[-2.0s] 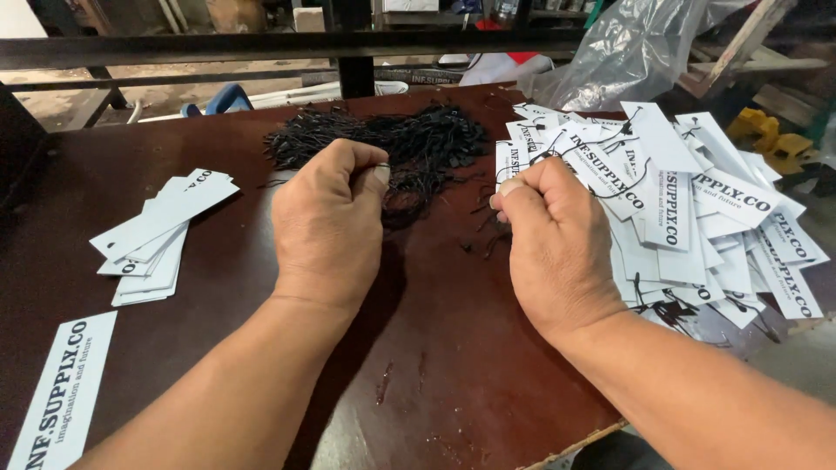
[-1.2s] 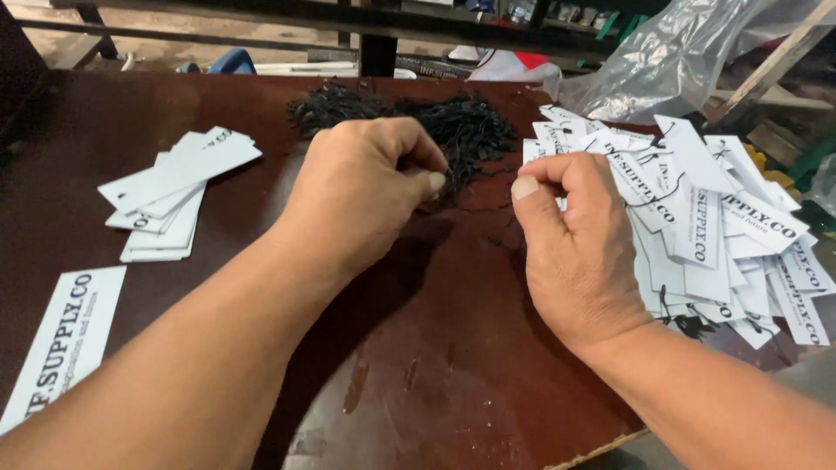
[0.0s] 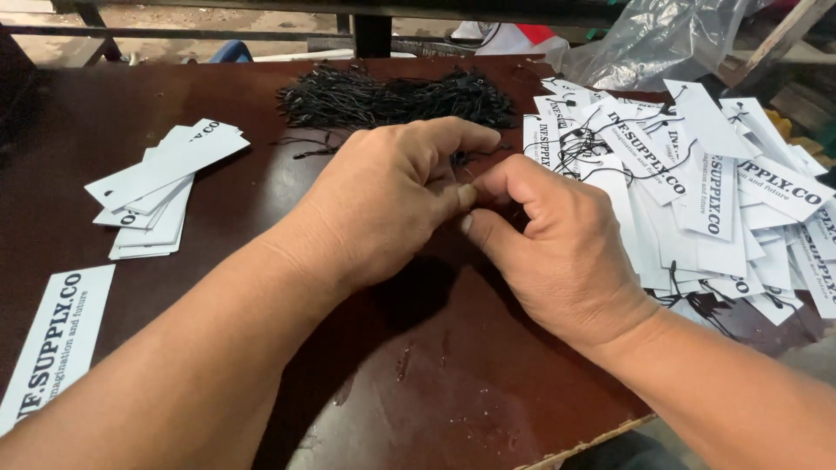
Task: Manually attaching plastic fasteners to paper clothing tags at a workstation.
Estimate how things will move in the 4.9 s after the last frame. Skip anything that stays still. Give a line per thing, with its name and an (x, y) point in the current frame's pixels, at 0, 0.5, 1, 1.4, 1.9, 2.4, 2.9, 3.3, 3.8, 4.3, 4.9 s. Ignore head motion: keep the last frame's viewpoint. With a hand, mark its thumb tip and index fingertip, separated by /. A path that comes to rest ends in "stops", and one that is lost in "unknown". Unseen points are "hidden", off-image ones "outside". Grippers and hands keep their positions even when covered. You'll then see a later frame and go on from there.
white paper clothing tag: (170, 167) (170, 167) (217, 133) (199, 127) (417, 142) (462, 208) (474, 136) (497, 251) (511, 252) (510, 255) (533, 274)
black string fastener: (470, 200) (477, 211) hidden hidden hidden hidden (475, 222) (490, 186) (490, 181) (499, 183) (484, 186)
left hand: (477, 191)/(496, 149) (343, 138)/(339, 125) (196, 149)/(194, 155) (133, 140)/(173, 144) (361, 184)/(376, 161) (421, 217)/(427, 174) (404, 99)/(407, 120) (473, 194)/(483, 197) (492, 202)/(502, 193) (496, 192)/(497, 193) (476, 185)/(468, 210)
right hand: (471, 217)/(471, 206) (487, 195)/(493, 216) (491, 197)/(496, 222) (490, 198)/(495, 223) (500, 192)/(500, 211) (494, 200)/(502, 216) (488, 199)/(491, 210) (507, 187)/(507, 201) (505, 187)/(499, 203) (502, 187)/(501, 205) (495, 200)/(505, 216)

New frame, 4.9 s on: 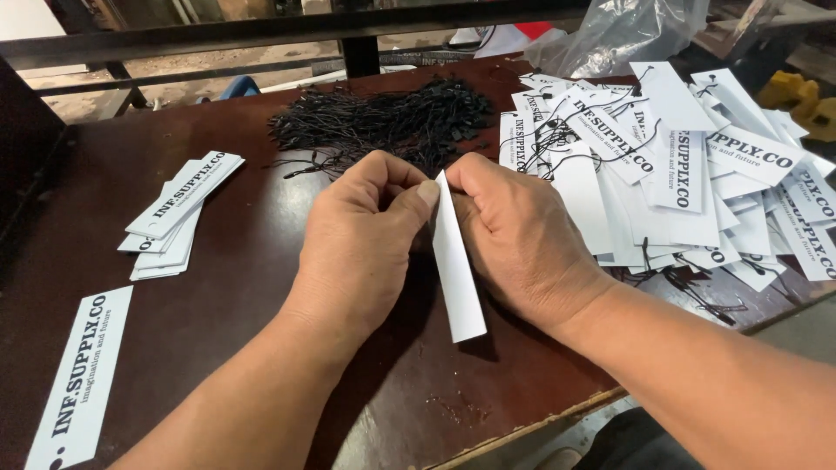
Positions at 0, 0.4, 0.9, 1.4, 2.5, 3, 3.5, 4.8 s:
white paper clothing tag: (456, 258) (469, 259) (452, 259) (457, 216) (462, 207) (483, 184) (483, 181) (650, 130)
black string fastener: (439, 186) (429, 189) (417, 192) (395, 163) (410, 156) (440, 144) (460, 126) (616, 107)
left hand: (432, 186)/(424, 209) (425, 187)/(414, 214) (397, 185)/(400, 206) (344, 166)/(328, 175) (361, 165)/(340, 188) (339, 161)/(324, 187) (351, 185)/(342, 211) (440, 221)/(401, 197)
right hand: (453, 198)/(461, 211) (447, 199)/(448, 218) (437, 223)/(443, 227) (459, 191)/(451, 197) (470, 184)/(462, 185) (497, 163)/(500, 164) (490, 161)/(503, 164) (485, 143)/(483, 152)

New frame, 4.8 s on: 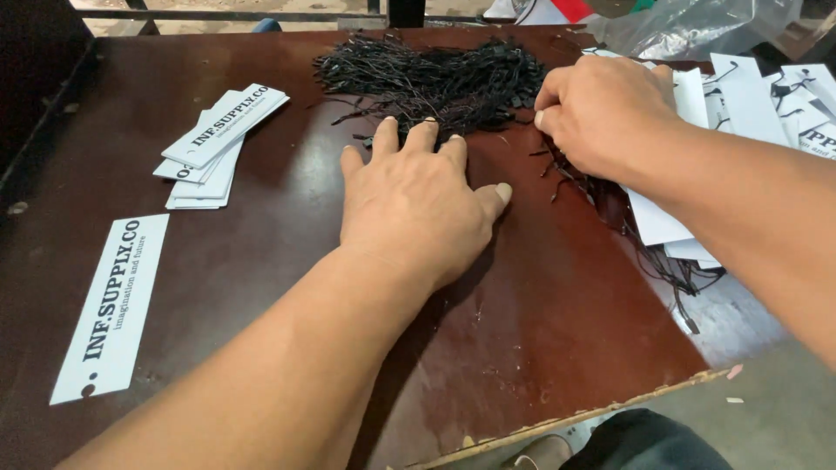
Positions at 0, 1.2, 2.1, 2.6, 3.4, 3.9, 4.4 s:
black string fastener: hidden (524, 128) (497, 130) (496, 138) (541, 98) (538, 81) (542, 81)
left hand: (504, 187)/(457, 157) (504, 164)/(515, 113) (486, 132)/(512, 101) (471, 108)/(481, 108) (446, 88)/(452, 93) (441, 46)/(451, 55) (434, 48)/(445, 50)
right hand: (551, 112)/(544, 122) (553, 133)/(545, 123) (491, 131)/(495, 149) (540, 153)/(540, 181) (652, 110)/(624, 133) (631, 119)/(614, 147) (630, 122)/(611, 149)

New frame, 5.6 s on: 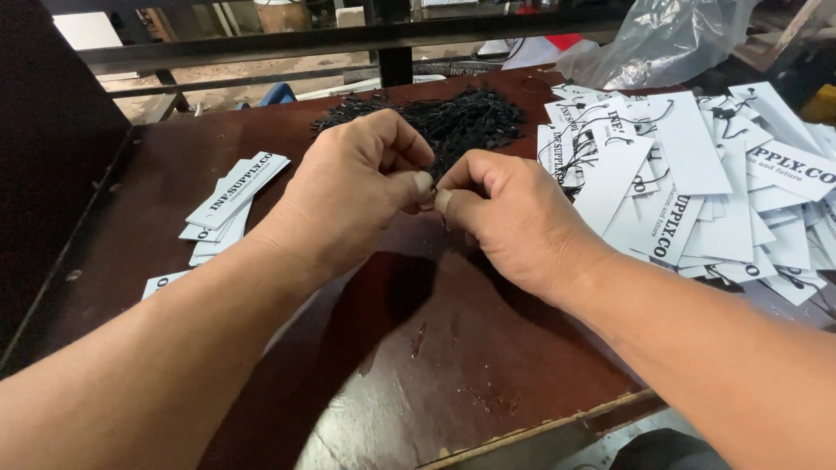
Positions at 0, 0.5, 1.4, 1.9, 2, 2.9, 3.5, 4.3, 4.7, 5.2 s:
white paper clothing tag: (239, 191) (239, 191) (239, 191) (255, 175) (253, 180) (198, 153) (185, 130) (252, 149) (446, 222) (442, 195)
black string fastener: (438, 202) (431, 214) (447, 246) (453, 255) (453, 255) (452, 260) (452, 258) (452, 255) (469, 257) (489, 259)
left hand: (421, 186)/(428, 172) (407, 205)/(439, 193) (429, 207)/(461, 176) (245, 189)/(204, 200) (245, 200)/(197, 206) (187, 173)/(176, 184) (165, 142)/(172, 163) (213, 189)/(239, 164) (384, 203)/(394, 179) (433, 147)/(432, 152)
right hand: (437, 198)/(438, 210) (430, 222)/(430, 214) (434, 225)/(443, 224) (458, 212)/(463, 227) (455, 217)/(463, 232) (457, 226)/(464, 243) (461, 224)/(466, 241) (460, 222)/(464, 239) (486, 192)/(489, 212) (485, 186)/(487, 205)

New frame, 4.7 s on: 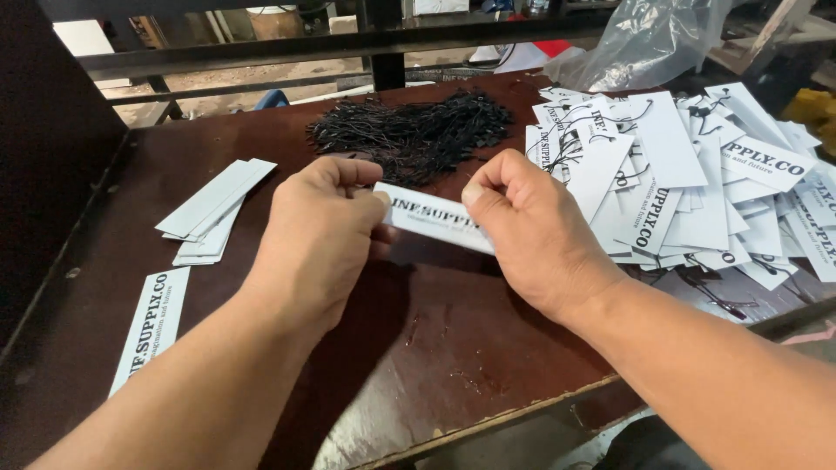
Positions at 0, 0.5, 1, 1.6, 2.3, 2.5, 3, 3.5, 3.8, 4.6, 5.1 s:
white paper clothing tag: (435, 218) (432, 191) (459, 240) (467, 244) (478, 245) (490, 224) (498, 220) (585, 128) (600, 136) (722, 145) (722, 145)
black string fastener: (457, 251) (476, 253) (476, 199) (476, 187) (446, 188) (447, 164) (438, 178) (558, 91) (571, 110) (668, 119) (668, 119)
black string fastener: hidden hidden hidden hidden hidden hidden hidden hidden hidden (499, 171) (475, 154)
left hand: (375, 200)/(384, 177) (420, 145)/(419, 151) (467, 191)/(482, 184) (459, 180)/(462, 200) (425, 178)/(428, 199) (393, 165)/(401, 170) (378, 152)/(364, 162) (403, 159)/(387, 175) (462, 208)/(461, 220) (349, 166)/(357, 155) (411, 199)/(425, 197)
right hand: (472, 188)/(476, 207) (471, 183)/(473, 201) (474, 183)/(473, 196) (465, 184)/(467, 200) (476, 202)/(466, 209) (501, 187)/(490, 191) (522, 169)/(515, 176) (612, 73)/(612, 90) (630, 85)/(620, 102) (538, 139)/(522, 137) (489, 160)/(486, 156)

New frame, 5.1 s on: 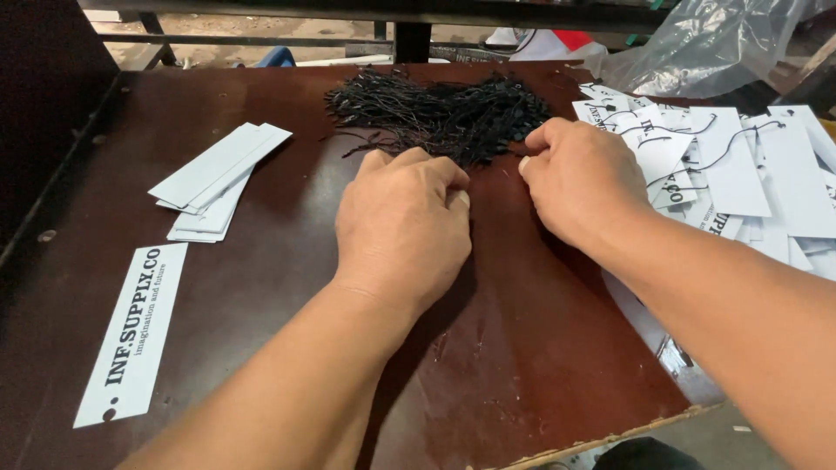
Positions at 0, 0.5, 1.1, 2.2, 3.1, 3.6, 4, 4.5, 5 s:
black string fastener: (519, 150) (513, 155) (535, 175) (532, 186) (532, 181) (541, 155) (523, 165) (508, 232) (518, 214)
left hand: (451, 194)/(464, 193) (457, 204)/(461, 198) (467, 214)/(458, 211) (509, 187)/(515, 189) (500, 173)/(513, 156) (448, 135)/(463, 129) (432, 148)/(433, 161) (439, 163)/(464, 141) (507, 202)/(539, 164)
right hand: (535, 159)/(529, 153) (539, 162)/(527, 175) (559, 179)/(529, 179) (551, 207)/(542, 170) (542, 206)/(543, 235) (634, 189)/(618, 205) (640, 195)/(622, 203) (623, 173)/(614, 191) (519, 226)/(520, 229)

